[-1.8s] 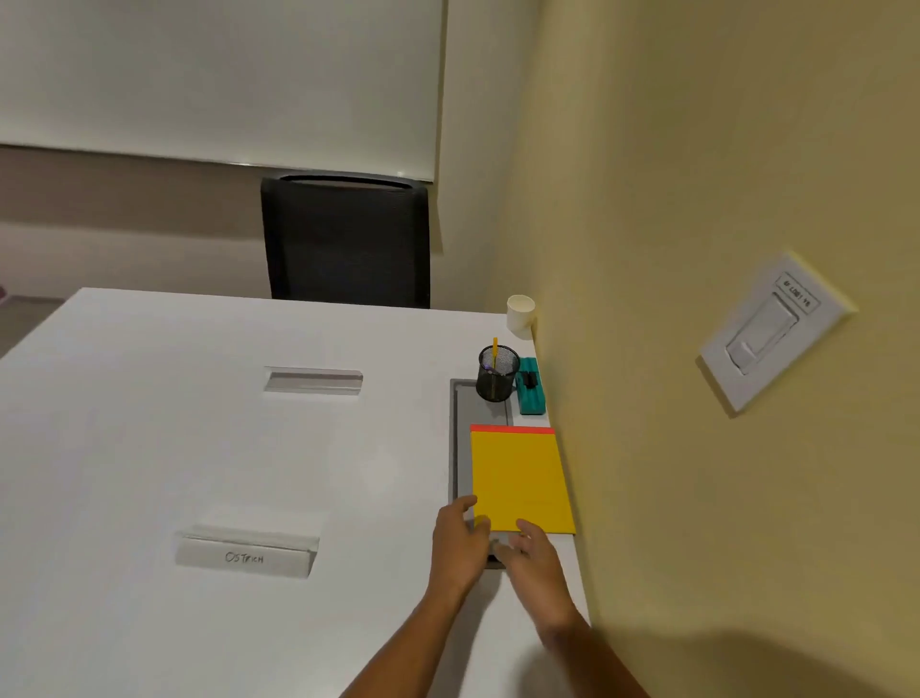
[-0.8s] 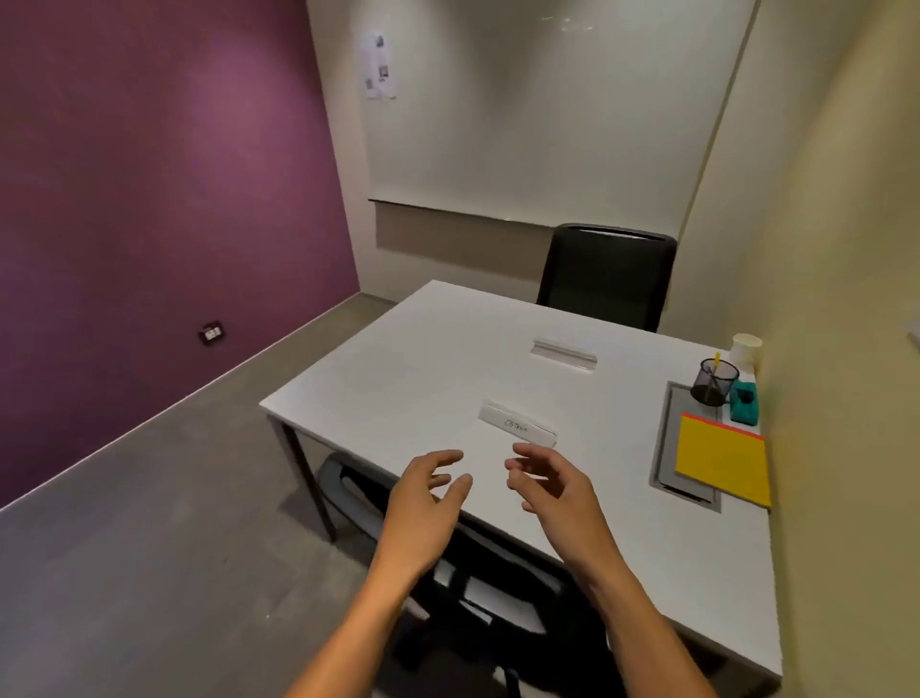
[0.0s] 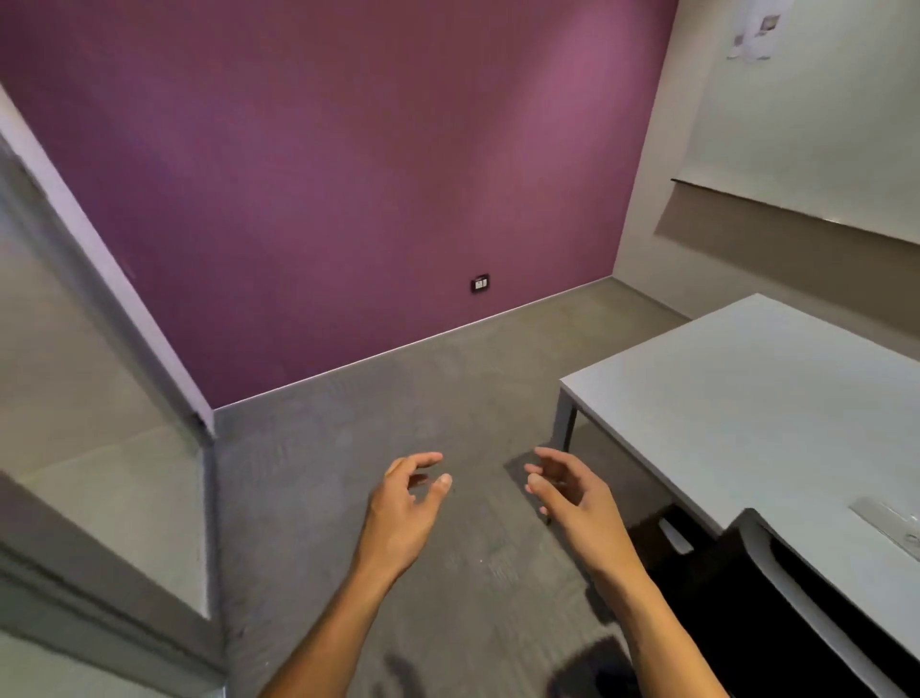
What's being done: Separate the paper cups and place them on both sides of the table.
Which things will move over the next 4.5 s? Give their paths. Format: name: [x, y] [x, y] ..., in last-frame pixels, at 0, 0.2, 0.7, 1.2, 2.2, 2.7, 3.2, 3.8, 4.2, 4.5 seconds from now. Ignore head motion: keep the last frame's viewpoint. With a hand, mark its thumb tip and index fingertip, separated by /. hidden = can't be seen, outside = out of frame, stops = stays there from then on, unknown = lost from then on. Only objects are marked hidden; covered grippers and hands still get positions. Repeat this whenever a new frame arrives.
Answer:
left hand: [444, 478]/[444, 457] [394, 447]/[392, 428] [425, 328]/[423, 322] [450, 256]/[447, 253] [561, 184]/[558, 184] [626, 179]/[623, 178] [686, 167]/[688, 167] [808, 172]/[815, 172] [889, 178]/[902, 181] outside
right hand: [527, 476]/[527, 449] [458, 429]/[463, 406] [474, 321]/[478, 306] [488, 258]/[491, 246] [588, 189]/[599, 186] [651, 183]/[664, 181] [707, 180]/[725, 177] [828, 180]/[851, 181] [897, 188]/outside outside

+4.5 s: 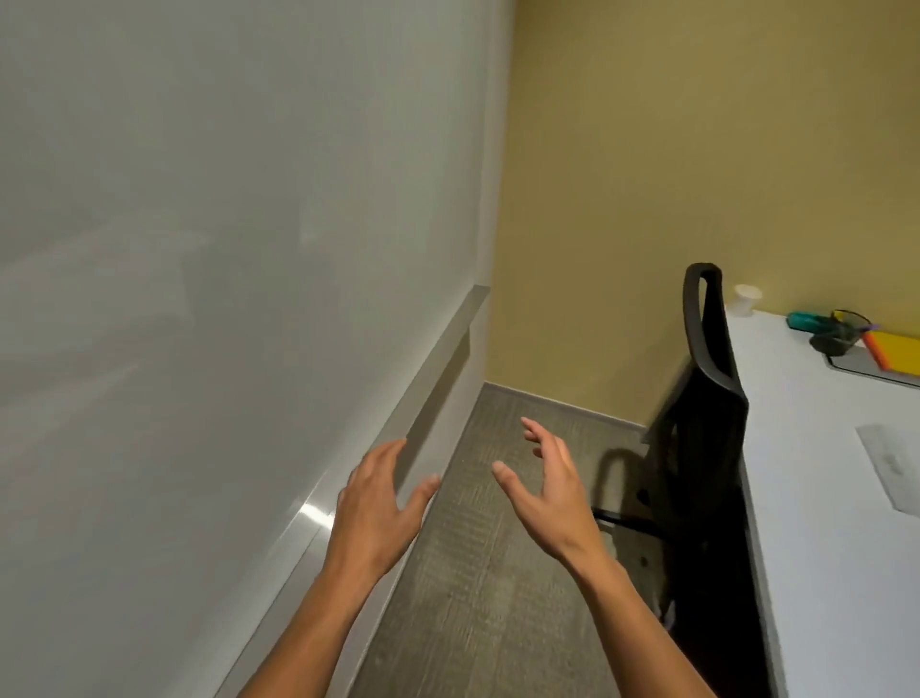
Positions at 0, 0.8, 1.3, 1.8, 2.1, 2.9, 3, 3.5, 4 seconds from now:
white paper cup: [746, 295] [746, 295] [746, 295] [746, 295] [746, 295] [767, 289] [770, 288] [784, 284] [824, 229]
white paper cup: [743, 302] [743, 302] [743, 302] [743, 302] [743, 302] [761, 300] [764, 300] [778, 298] [816, 245]
left hand: [436, 472]/[405, 435] [571, 281]/[554, 267] [607, 246]/[595, 241] [666, 227]/[663, 221] [705, 234]/[705, 228] [762, 291]/[772, 278] [758, 309]/[774, 298] [784, 289]/[800, 289] [839, 225]/[849, 248]
right hand: [496, 460]/[523, 416] [605, 285]/[629, 268] [634, 243]/[660, 232] [688, 223]/[720, 218] [728, 235]/[760, 233] [755, 259]/[787, 263] [761, 268]/[792, 275] [765, 271]/[803, 278] [803, 232]/[846, 239]

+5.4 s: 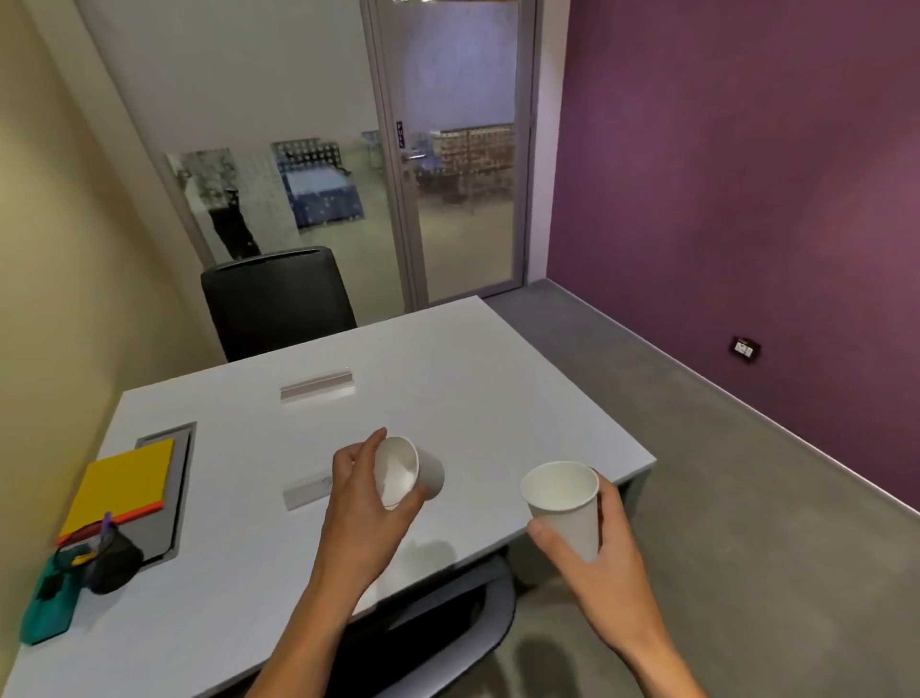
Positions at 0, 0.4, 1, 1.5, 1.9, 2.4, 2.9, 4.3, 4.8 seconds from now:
white paper cup: [405, 472] [485, 417] [530, 367] [508, 396] [443, 428] [420, 452] stops
white paper cup: [565, 508] [593, 414] [611, 348] [582, 354] [532, 351] [505, 356] [515, 338] [727, 264] [653, 232]
left hand: [422, 485]/[384, 427] [501, 426]/[474, 384] [548, 374]/[521, 344] [528, 395]/[484, 378] [461, 427]/[425, 418] [438, 455]/[408, 445] [457, 398]/[421, 399] [684, 280]/[663, 271] [616, 249]/[599, 243]
right hand: [528, 529]/[566, 471] [576, 422]/[600, 383] [604, 354]/[612, 324] [588, 362]/[579, 335] [535, 357]/[527, 334] [503, 365]/[499, 340] [516, 340]/[512, 322] [731, 265]/[727, 250] [650, 238]/[655, 218]

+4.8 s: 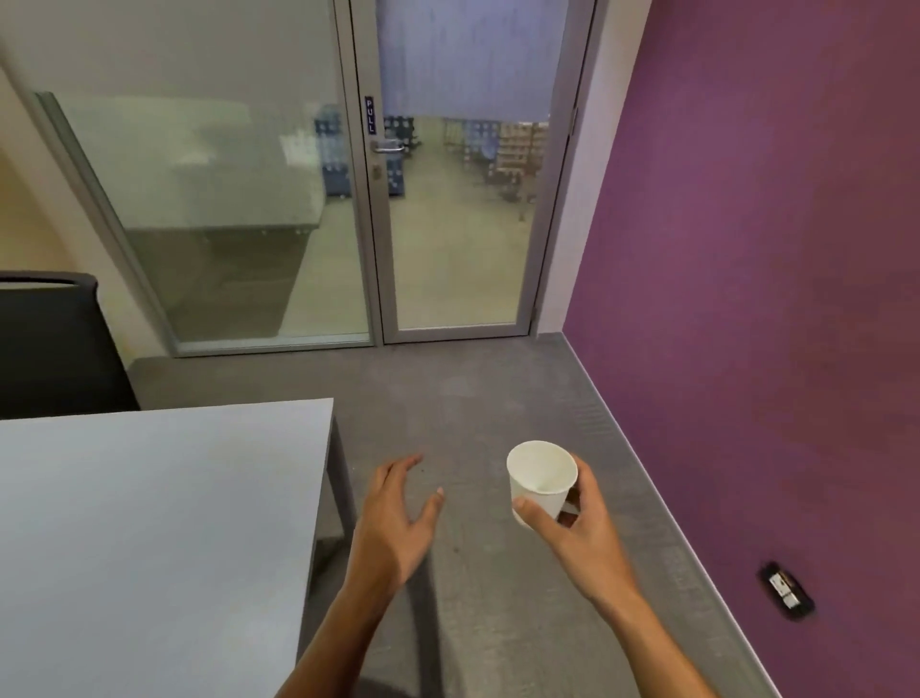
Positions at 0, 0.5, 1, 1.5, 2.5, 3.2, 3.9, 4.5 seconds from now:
white paper cup: [540, 481] [504, 353] [479, 272] [382, 226] [220, 211] [33, 213] outside [18, 447]
left hand: [443, 491]/[423, 455] [438, 360]/[415, 352] [432, 287]/[409, 290] [341, 251]/[325, 255] [215, 230]/[196, 239] [71, 278]/[43, 305] [45, 322]/[42, 361] [48, 406]/[33, 447]
right hand: [516, 505]/[548, 457] [489, 370]/[509, 336] [473, 283]/[478, 265] [380, 234]/[380, 219] [229, 215]/[207, 209] [57, 213]/outside [3, 315]/outside [46, 434]/outside

